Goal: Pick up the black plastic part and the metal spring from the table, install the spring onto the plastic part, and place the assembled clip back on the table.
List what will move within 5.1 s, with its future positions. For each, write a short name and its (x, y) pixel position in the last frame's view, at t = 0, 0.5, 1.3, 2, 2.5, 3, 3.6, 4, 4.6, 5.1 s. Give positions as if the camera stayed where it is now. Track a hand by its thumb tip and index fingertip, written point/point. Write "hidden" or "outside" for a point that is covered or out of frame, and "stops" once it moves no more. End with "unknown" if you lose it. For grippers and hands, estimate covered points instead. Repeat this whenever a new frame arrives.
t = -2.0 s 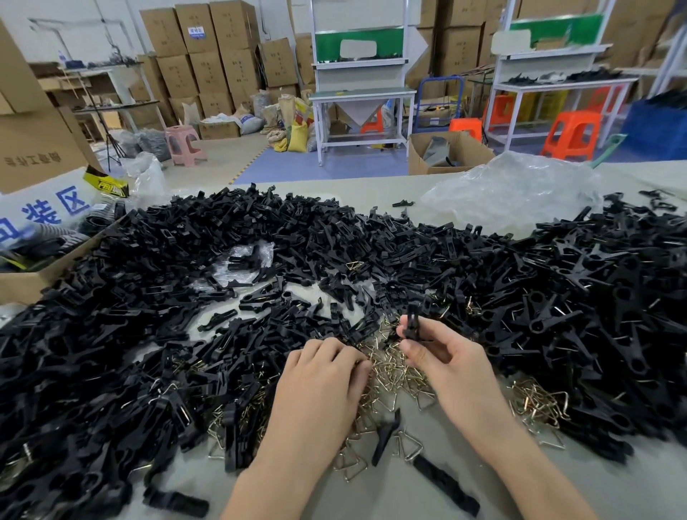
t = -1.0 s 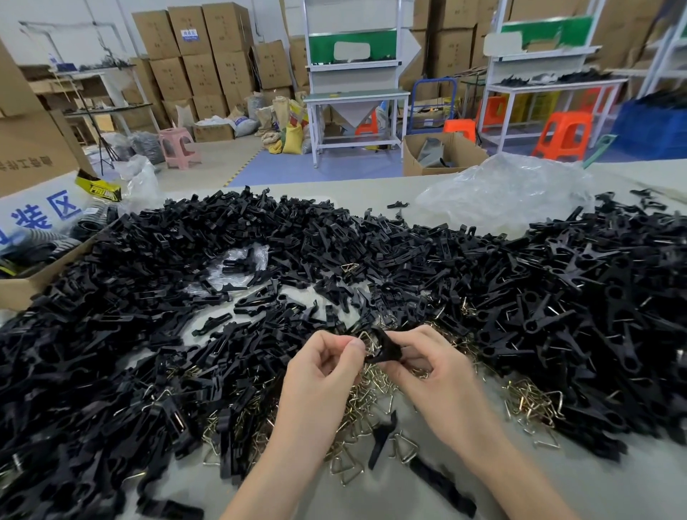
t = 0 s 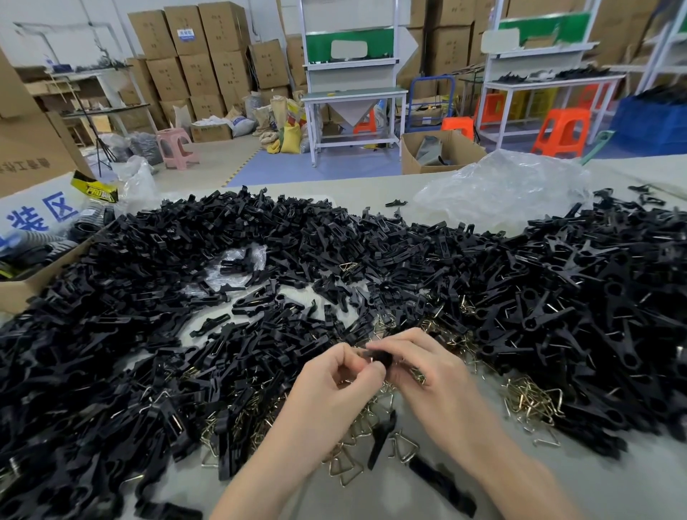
black plastic clip: (379, 358) (372, 367) (362, 372) (359, 370) (357, 370) (401, 337) hidden hidden hidden hidden
left hand: (386, 364)/(371, 383) (399, 374)/(405, 350) (373, 362)/(397, 366) (383, 349)/(393, 370) (386, 356)/(392, 372) (392, 356)/(398, 338) (277, 380)/(252, 338) (296, 355)/(302, 305) (266, 311)/(247, 320) (251, 298)/(235, 315)
right hand: (386, 370)/(365, 346) (383, 373)/(352, 354) (372, 382)/(359, 335) (370, 389)/(356, 334) (371, 402)/(351, 340) (393, 356)/(399, 333) (365, 396)/(367, 353) (373, 394)/(357, 387) (393, 392)/(367, 394) (355, 397)/(343, 382)

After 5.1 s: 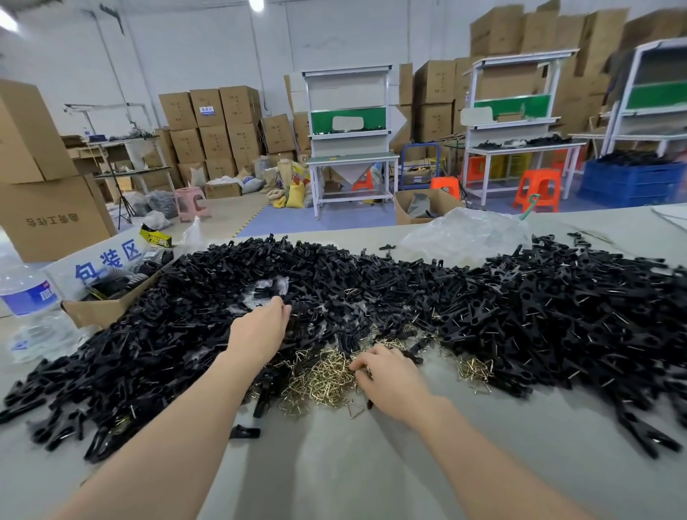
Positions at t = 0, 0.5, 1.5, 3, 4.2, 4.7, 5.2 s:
black plastic clip half: hidden hidden (342, 336) (339, 336) (356, 320) (351, 324) (346, 324)
black plastic clip half: hidden hidden (290, 320) (329, 341) (343, 329) (340, 327) (340, 323)
left hand: (287, 303)/(275, 315) (306, 306)/(299, 300) (294, 319)/(297, 314) (338, 339)/(338, 327) (351, 331)/(349, 325) (343, 335)/(344, 313) (341, 332)/(339, 308)
right hand: (357, 365)/(348, 360) (341, 327)/(336, 310) (340, 310)/(338, 321) (335, 327)/(325, 332) (363, 324)/(356, 312) (357, 329)/(354, 320) (354, 330)/(349, 324)

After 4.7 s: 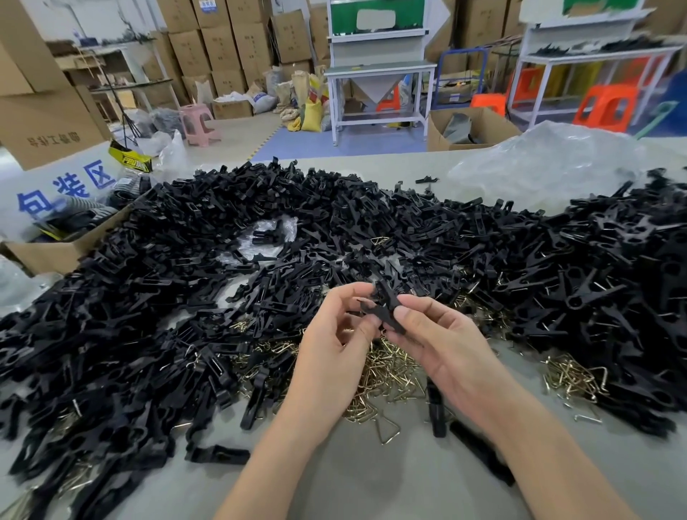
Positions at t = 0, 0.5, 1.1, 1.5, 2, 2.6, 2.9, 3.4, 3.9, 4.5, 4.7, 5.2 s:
black plastic clip half: (388, 306) (380, 306) (379, 302) (380, 302) (395, 296) (398, 297) (388, 302) (387, 302) (387, 305) (383, 313) (384, 316) (409, 309)
black plastic clip half: (370, 309) (371, 304) (369, 303) (370, 300) (372, 310) (351, 294) (368, 303) (369, 304) (372, 305) (376, 311) (379, 314) (405, 309)
left hand: (373, 318)/(378, 290) (371, 315)/(371, 282) (362, 310)/(367, 274) (371, 313)/(369, 282) (364, 309)/(368, 299) (359, 304)/(371, 290) (367, 305)/(384, 285) (365, 306)/(379, 287) (372, 310)/(382, 293) (370, 319)/(381, 295) (371, 315)/(373, 294) (394, 360)/(388, 326)
right hand: (397, 314)/(393, 299) (392, 317)/(384, 304) (390, 317)/(379, 299) (387, 319)/(380, 299) (397, 314)/(399, 282) (400, 311)/(397, 279) (391, 315)/(387, 282) (392, 317)/(386, 286) (387, 322)/(385, 292) (382, 334)/(394, 311) (378, 342)/(393, 316) (398, 330)/(402, 295)

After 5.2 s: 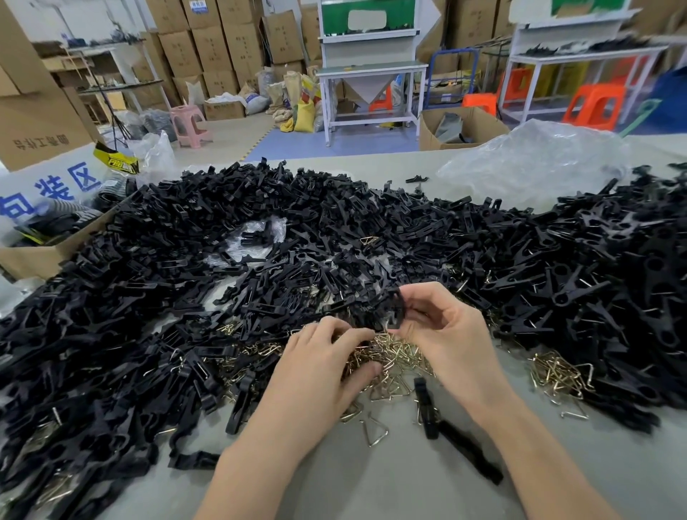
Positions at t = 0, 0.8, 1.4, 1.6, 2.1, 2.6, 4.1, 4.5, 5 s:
black plastic clip half: (396, 309) (398, 304) (380, 313) (379, 314) (378, 319) (378, 321) (398, 344) (404, 341) (409, 329)
black plastic clip half: (392, 309) (398, 304) (378, 313) (377, 314) (377, 322) (376, 324) (398, 344) (404, 341) (409, 329)
brass wire spring: hidden (344, 303) (358, 309) (349, 305) (364, 323) (366, 322) hidden hidden hidden
left hand: (381, 361)/(376, 326) (336, 309)/(343, 302) (334, 304)/(344, 301) (332, 304)/(341, 301) (353, 315)/(358, 311) (355, 316)/(360, 310) (392, 349)/(419, 336) (384, 367)/(429, 329) (380, 362)/(418, 316)
right hand: (385, 330)/(388, 295) (384, 330)/(388, 298) (367, 342)/(366, 307) (365, 342)/(366, 307) (372, 334)/(372, 304) (370, 337)/(370, 303) (361, 353)/(348, 317) (367, 341)/(352, 311) (378, 317)/(363, 297)

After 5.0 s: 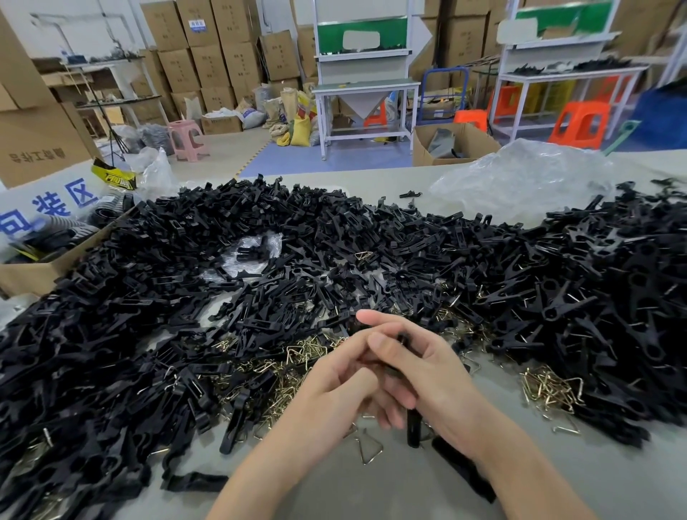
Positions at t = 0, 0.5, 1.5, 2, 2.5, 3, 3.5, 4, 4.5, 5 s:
black plastic clip half: (401, 345) (514, 233) hidden hidden hidden hidden hidden hidden hidden hidden
black plastic clip half: (401, 345) (514, 233) hidden hidden hidden hidden hidden hidden hidden hidden
black plastic clip half: hidden hidden (379, 331) (421, 309) (396, 312) (390, 317) (391, 316) (389, 315) (368, 327) (372, 324)
black plastic clip half: hidden hidden hidden hidden hidden hidden (283, 358) (290, 309) (354, 317) (360, 319)
left hand: (374, 379)/(411, 332) (345, 355)/(367, 330) (301, 329)/(290, 321) (284, 306)/(289, 310) (296, 310)/(305, 306) (303, 340)/(306, 333) (301, 348)/(311, 329) (287, 303)/(295, 288) (351, 322)/(348, 307) (355, 322)/(356, 309)
right hand: (372, 334)/(357, 314) (571, 215)/(492, 225) (364, 330)/(367, 322) (422, 299)/(409, 288) (395, 319)/(388, 295) (391, 324)/(382, 299) (391, 324)/(381, 299) (389, 322)/(380, 299) (364, 332)/(360, 304) (368, 327)/(363, 299)

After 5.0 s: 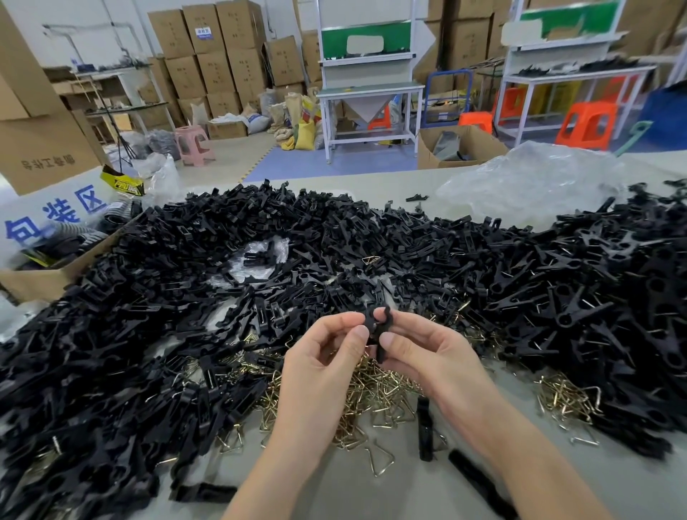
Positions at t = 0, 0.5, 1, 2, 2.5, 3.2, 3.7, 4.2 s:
black plastic clip half: (382, 331) (382, 334) (384, 335) (370, 330) (332, 317) (334, 318) (359, 318) (371, 321)
black plastic clip half: (370, 327) (373, 329) (374, 330) (368, 332) (330, 319) (332, 320) (357, 320) (369, 323)
brass wire spring: hidden hidden hidden hidden hidden (370, 358) (395, 325) (399, 316)
left hand: (365, 330)/(365, 316) (369, 335)/(371, 324) (367, 334)/(369, 324) (360, 335)/(353, 318) (323, 314)/(313, 304) (326, 315)/(318, 303) (346, 328)/(351, 300) (359, 338)/(363, 313)
right hand: (378, 335)/(373, 306) (385, 339)/(374, 309) (387, 338)/(375, 309) (419, 309)/(400, 294) (373, 387)/(378, 383) (363, 361)/(370, 361) (400, 321)/(390, 309) (406, 321)/(408, 313)

